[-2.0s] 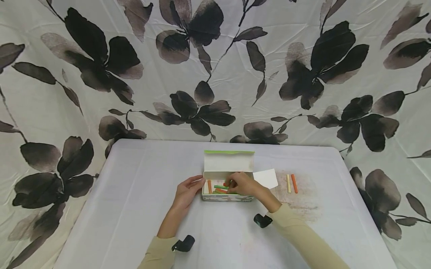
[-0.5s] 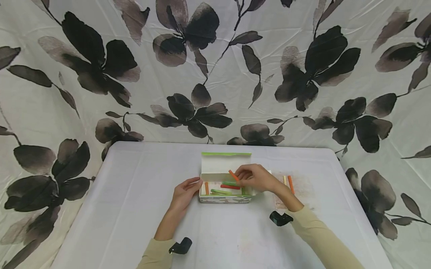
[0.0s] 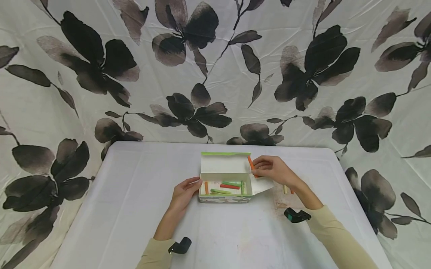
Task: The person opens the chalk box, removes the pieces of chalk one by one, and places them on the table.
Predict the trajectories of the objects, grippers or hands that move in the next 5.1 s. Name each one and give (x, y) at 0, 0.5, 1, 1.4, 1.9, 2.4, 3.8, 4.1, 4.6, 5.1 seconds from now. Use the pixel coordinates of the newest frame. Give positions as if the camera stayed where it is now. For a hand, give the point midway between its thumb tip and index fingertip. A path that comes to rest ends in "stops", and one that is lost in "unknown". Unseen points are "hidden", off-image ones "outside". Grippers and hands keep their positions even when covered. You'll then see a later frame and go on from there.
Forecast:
orange chalk stick: (252, 166) (268, 162) (279, 168) (280, 178) (277, 183) stops
right hand: (246, 168) (262, 163) (272, 168) (273, 178) (269, 184) (271, 181) (243, 168) (232, 174) (219, 186) (217, 190)

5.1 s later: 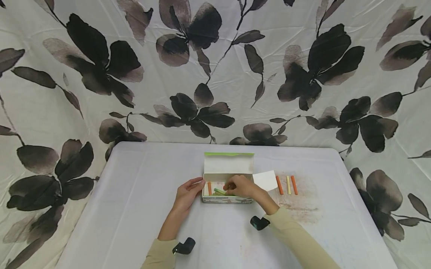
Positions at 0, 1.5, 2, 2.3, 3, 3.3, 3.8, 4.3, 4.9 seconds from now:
light green chalk stick: (222, 191) (236, 173) (257, 167) (269, 165) (290, 173) (297, 179) (299, 188) (299, 191) (299, 191)
right hand: (220, 190) (232, 178) (250, 170) (262, 169) (282, 174) (289, 179) (293, 190) (292, 184) (282, 172)

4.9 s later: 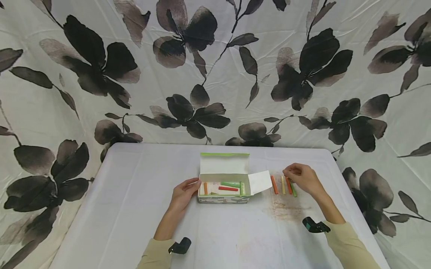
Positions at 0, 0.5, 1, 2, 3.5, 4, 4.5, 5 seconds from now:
olive green chalk stick: (218, 194) (218, 194) (218, 194) (217, 195) (235, 176) (253, 172) (272, 168) (288, 174)
right hand: (277, 171) (257, 170) (233, 176) (212, 190) (226, 176) (245, 168) (265, 163) (281, 168)

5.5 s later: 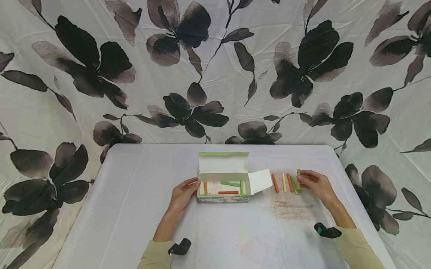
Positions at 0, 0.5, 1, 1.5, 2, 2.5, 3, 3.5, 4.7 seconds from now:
red chalk stick: (228, 192) (228, 192) (228, 192) (228, 192) (228, 192) (228, 192) (228, 192) (228, 192) (227, 183)
right hand: (291, 173) (290, 179) (291, 173) (283, 165) (267, 162) (247, 165) (230, 176) (219, 188) (218, 184)

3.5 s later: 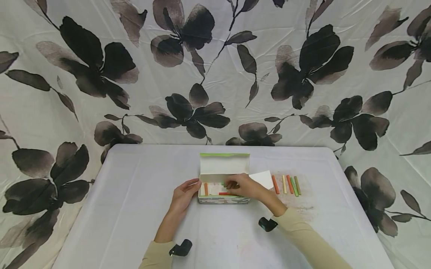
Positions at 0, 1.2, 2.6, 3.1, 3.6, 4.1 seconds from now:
red chalk stick: (228, 194) (228, 184) (266, 173) (283, 181) (287, 198) (280, 206)
right hand: (220, 189) (219, 185) (260, 167) (276, 176) (280, 191) (272, 200)

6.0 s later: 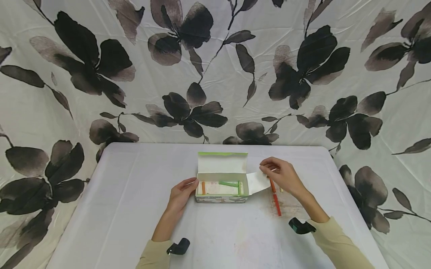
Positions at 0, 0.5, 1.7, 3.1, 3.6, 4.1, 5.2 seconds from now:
bright green chalk stick: (228, 184) (228, 184) (225, 183) (227, 183) (234, 175) (249, 173) (281, 178)
right hand: (253, 166) (234, 172) (221, 185) (219, 184) (226, 176) (240, 169) (273, 173)

